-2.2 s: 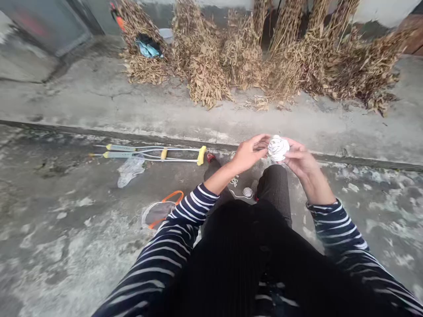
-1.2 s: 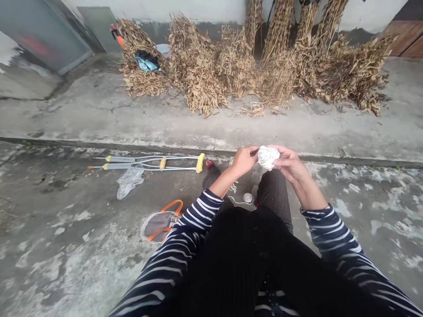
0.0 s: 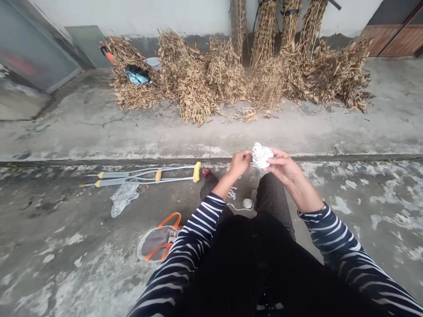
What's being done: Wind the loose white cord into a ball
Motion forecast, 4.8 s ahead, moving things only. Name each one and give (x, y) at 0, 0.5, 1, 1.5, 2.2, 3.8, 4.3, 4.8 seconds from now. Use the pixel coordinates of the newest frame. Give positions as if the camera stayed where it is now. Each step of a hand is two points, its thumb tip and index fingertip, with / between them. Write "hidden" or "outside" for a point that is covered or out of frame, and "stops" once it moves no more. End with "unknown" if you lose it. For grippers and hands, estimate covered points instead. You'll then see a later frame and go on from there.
white cord wound into a ball: (262, 156) (262, 157) (280, 136) (263, 142) (254, 166) (355, 71) (308, 83) (312, 96)
left hand: (250, 156)/(254, 158) (246, 150)/(251, 151) (253, 161)/(257, 164) (257, 171)/(257, 174) (250, 164)/(253, 167) (251, 160)/(249, 165) (254, 128)/(256, 132) (215, 123)/(218, 128)
right hand: (264, 160)/(259, 149) (264, 163)/(259, 149) (283, 142)/(280, 132) (260, 147)/(264, 135) (253, 174)/(247, 162) (356, 71)/(356, 52) (321, 83)/(304, 67) (323, 98)/(309, 84)

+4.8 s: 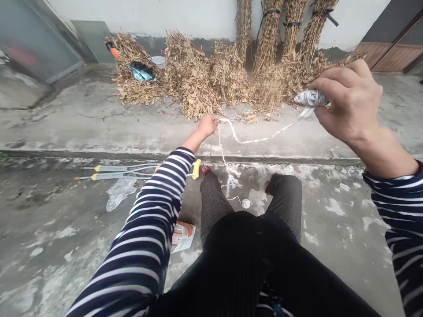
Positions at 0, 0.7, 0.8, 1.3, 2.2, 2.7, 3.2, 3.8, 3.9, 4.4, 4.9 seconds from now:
white cord wound into a ball: (312, 98) (303, 101) (304, 103) (296, 106) (269, 129) (260, 154) (256, 161) (258, 159) (260, 161) (265, 160) (271, 157)
left hand: (219, 120)/(222, 125) (236, 150)/(234, 150) (236, 141)/(234, 143) (246, 179)/(247, 179) (262, 148)/(263, 154) (240, 129)/(245, 129) (243, 133)/(247, 134) (255, 153)/(257, 151) (257, 155)/(259, 154) (254, 154)/(251, 159) (254, 153)/(254, 157)
right hand: (321, 100)/(309, 87) (309, 101)/(300, 96) (309, 104)/(300, 96) (304, 108)/(293, 99) (273, 131)/(267, 125) (262, 158)/(258, 148) (256, 165)/(253, 157) (260, 164)/(258, 153) (262, 164)/(259, 153) (267, 166)/(263, 153) (273, 163)/(269, 150)

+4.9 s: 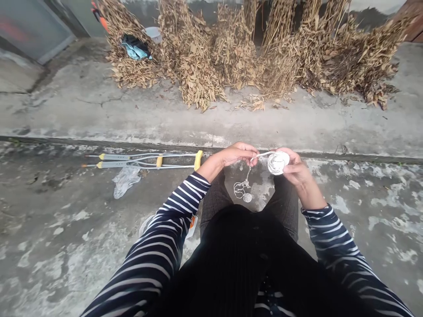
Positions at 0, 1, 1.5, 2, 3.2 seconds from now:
white cord wound into a ball: (278, 163) (281, 162) (273, 157) (285, 137) (284, 157)
left hand: (257, 156)/(257, 160) (256, 151)/(251, 155) (265, 169)/(262, 172) (263, 156)/(264, 156) (273, 148)/(267, 157)
right hand: (280, 171)/(276, 153) (284, 172)/(280, 152) (274, 168)/(272, 149) (285, 143)/(284, 129) (288, 165)/(284, 147)

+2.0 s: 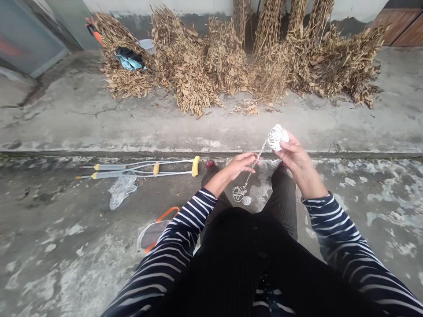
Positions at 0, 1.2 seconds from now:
white cord wound into a ball: (278, 137) (277, 156)
left hand: (258, 157)/(259, 157) (266, 149)/(261, 158)
right hand: (277, 143)/(276, 131) (281, 164)/(277, 147)

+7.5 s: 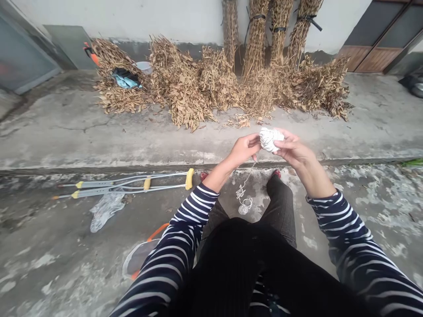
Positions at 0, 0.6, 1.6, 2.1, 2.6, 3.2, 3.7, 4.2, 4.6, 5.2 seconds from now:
white cord wound into a ball: (271, 140) (263, 153) (294, 146) (283, 156) (287, 158) (282, 149) (281, 147) (269, 148) (271, 142) (272, 124)
left hand: (264, 145)/(267, 138) (255, 158)/(258, 161) (246, 169)/(248, 169) (273, 157)/(272, 156) (257, 169)/(259, 171) (268, 168)/(269, 169) (260, 160)/(262, 163) (266, 170)/(266, 176) (261, 169)/(258, 177) (272, 158)/(270, 158)
right hand: (272, 143)/(270, 130) (260, 160)/(264, 146) (293, 151)/(287, 142) (283, 160)/(280, 150) (289, 164)/(282, 148) (283, 156)/(283, 142) (283, 152)/(281, 138) (267, 159)/(272, 143) (267, 150)/(274, 137) (265, 133)/(276, 116)

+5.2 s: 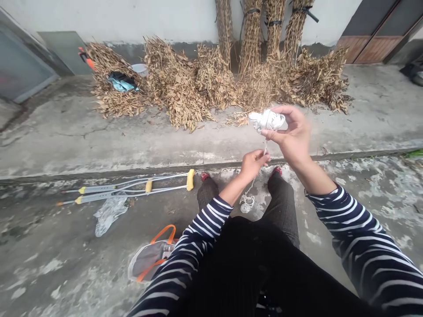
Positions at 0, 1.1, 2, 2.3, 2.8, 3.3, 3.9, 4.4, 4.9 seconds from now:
white cord wound into a ball: (268, 121) (258, 133) (247, 154) (250, 163) (251, 166) (271, 156) (278, 159) (279, 169) (275, 175)
left hand: (271, 156)/(268, 156) (257, 151)/(259, 154) (253, 174)/(253, 175) (246, 170)/(250, 171) (246, 162)/(248, 164) (241, 159)/(238, 166) (244, 167)/(238, 177) (261, 186)/(265, 176) (256, 181)/(252, 185)
right hand: (262, 130)/(272, 112) (254, 140)/(262, 126) (250, 159)/(246, 151) (254, 166)/(247, 160) (251, 174)/(247, 163) (276, 161)/(266, 154) (283, 163)/(272, 156) (283, 172)/(274, 168) (278, 177)/(269, 174)

